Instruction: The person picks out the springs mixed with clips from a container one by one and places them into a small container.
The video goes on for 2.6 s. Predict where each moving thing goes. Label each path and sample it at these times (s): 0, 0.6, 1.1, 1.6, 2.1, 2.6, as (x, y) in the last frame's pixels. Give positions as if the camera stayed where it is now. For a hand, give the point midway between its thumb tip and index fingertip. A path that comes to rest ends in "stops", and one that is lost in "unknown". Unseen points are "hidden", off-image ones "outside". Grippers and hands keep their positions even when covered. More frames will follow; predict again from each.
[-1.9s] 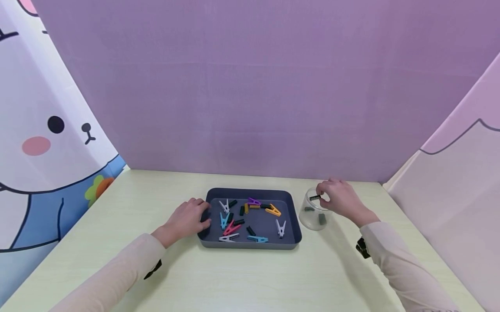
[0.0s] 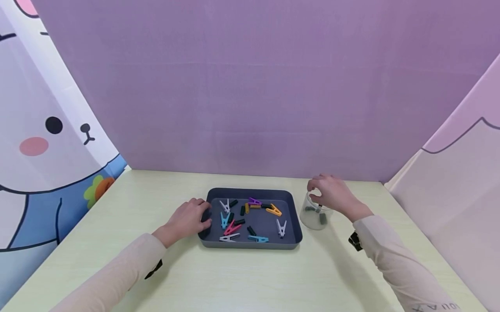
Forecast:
right hand: (308, 195) (290, 205) (275, 217) (259, 225) (247, 227) (246, 230)

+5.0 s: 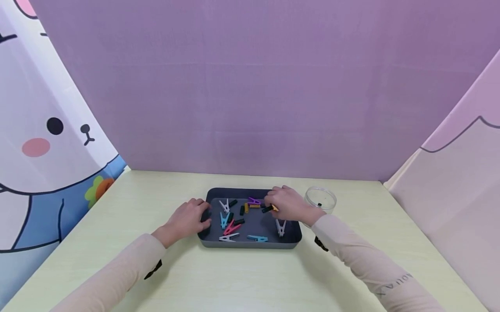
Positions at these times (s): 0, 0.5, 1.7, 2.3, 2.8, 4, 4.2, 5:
black spring: (267, 209) (282, 199) (311, 191) (315, 195) (316, 199) (301, 216) (301, 216) hidden
right hand: (268, 211) (283, 201) (313, 194) (318, 197) (317, 200) (310, 191) (304, 192) unknown

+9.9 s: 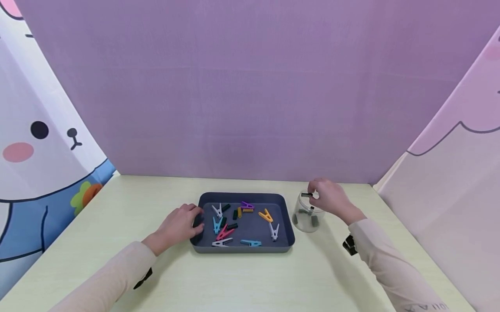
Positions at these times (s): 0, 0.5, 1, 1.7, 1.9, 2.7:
black spring: (306, 195) (309, 200) (301, 214) (301, 214) (301, 214) hidden
right hand: (309, 197) (312, 202) (312, 202) (309, 199) (305, 197) (277, 209)

